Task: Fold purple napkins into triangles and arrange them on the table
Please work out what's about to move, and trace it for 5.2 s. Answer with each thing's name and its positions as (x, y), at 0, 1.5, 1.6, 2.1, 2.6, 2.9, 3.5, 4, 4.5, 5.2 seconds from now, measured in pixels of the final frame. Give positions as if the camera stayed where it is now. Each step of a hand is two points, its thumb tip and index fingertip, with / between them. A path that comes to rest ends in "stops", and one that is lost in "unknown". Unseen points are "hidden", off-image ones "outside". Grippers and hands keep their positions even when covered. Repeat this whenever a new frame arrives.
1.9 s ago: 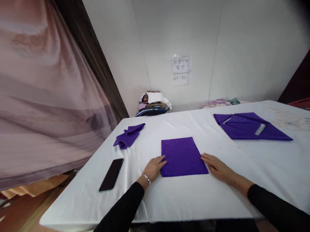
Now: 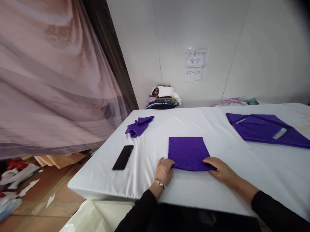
purple cloth napkin: (189, 153) (201, 159) (201, 159) (201, 159) (201, 159) (201, 159) (199, 153) (199, 156) (194, 153) (194, 153)
left hand: (169, 170)/(176, 164) (187, 157)/(184, 149) (187, 158)/(182, 148) (188, 157)/(181, 148) (188, 158)/(181, 147) (193, 184)/(195, 170) (193, 168)/(196, 167) (191, 177)/(192, 165) (178, 160)/(176, 151) (174, 158)/(175, 152)
right hand: (209, 168)/(203, 162) (196, 160)/(190, 150) (186, 156)/(183, 145) (194, 145)/(194, 137) (219, 149)/(218, 142) (230, 164)/(225, 153) (222, 183)/(212, 167) (211, 168)/(205, 167) (197, 146)/(198, 146) (197, 145)/(198, 138)

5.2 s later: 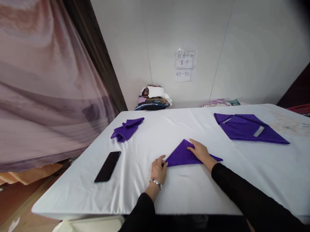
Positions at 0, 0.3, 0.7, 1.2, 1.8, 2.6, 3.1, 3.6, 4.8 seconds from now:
left hand: (165, 163)/(166, 156) (164, 164)/(166, 157) (164, 163)/(165, 157) (187, 155)/(188, 148) (190, 155)/(185, 146) (186, 156)/(187, 148) (179, 159)/(174, 149) (163, 170)/(162, 166) unknown
right hand: (188, 147)/(189, 140) (189, 148)/(189, 141) (189, 147)/(189, 141) (188, 147)/(189, 140) (206, 150)/(204, 144) (184, 157)/(182, 145) (189, 157)/(186, 146) (190, 156)/(187, 146) (178, 175)/(171, 161)

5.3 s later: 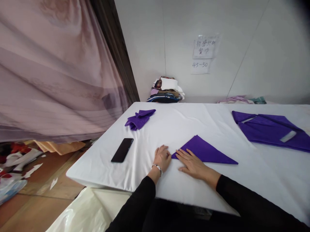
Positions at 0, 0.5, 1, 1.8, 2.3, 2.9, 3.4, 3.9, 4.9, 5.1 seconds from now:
left hand: (170, 155)/(171, 155) (189, 161)/(182, 148) (188, 161)/(181, 148) unknown
right hand: (180, 170)/(175, 155) (189, 167)/(184, 153) (204, 146)/(203, 138) (204, 141)/(200, 140) (202, 140)/(199, 139) (190, 147)/(188, 138) (204, 148)/(202, 138) (206, 149)/(204, 139) (195, 158)/(193, 145) (196, 159)/(194, 145)

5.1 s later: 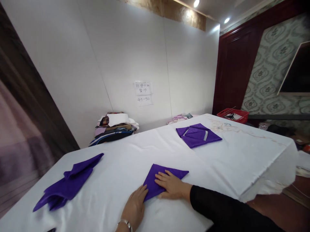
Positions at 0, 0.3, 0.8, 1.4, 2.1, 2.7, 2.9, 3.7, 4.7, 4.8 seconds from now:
purple cloth napkin: (158, 180) (159, 185) (166, 206) (168, 196) (167, 195) (167, 196) (167, 196) (167, 196) (167, 200) (167, 200)
left hand: (141, 203)/(149, 190) (143, 210)/(150, 205) (169, 223)/outside (156, 202)/(155, 195) (153, 199)/(151, 192) (148, 204)/(146, 195) (147, 206)/(145, 198) (147, 202)/(148, 195) (173, 195)/(168, 179) (173, 195)/(168, 180)
right hand: (159, 198)/(154, 180) (158, 209)/(150, 193) outside (170, 187)/(168, 184) (173, 178)/(171, 166) (175, 177)/(171, 170) (175, 177)/(172, 173) (174, 175)/(172, 175) (154, 191)/(152, 182) (154, 188)/(154, 179)

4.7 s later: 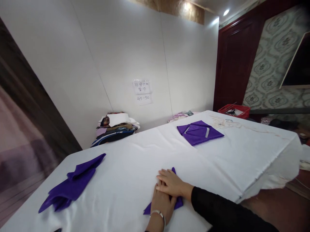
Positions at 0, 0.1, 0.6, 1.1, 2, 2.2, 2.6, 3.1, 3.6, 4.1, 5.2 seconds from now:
left hand: (176, 193)/(170, 177) (175, 193)/(170, 178) (173, 196)/(163, 181) (152, 219)/(145, 204) (152, 195)/(147, 185) (141, 203)/(138, 192) (166, 184)/(161, 174) (145, 195)/(142, 184) (161, 186)/(158, 178) unknown
right hand: (156, 190)/(155, 180) (157, 186)/(156, 178) (160, 178)/(159, 169) unknown

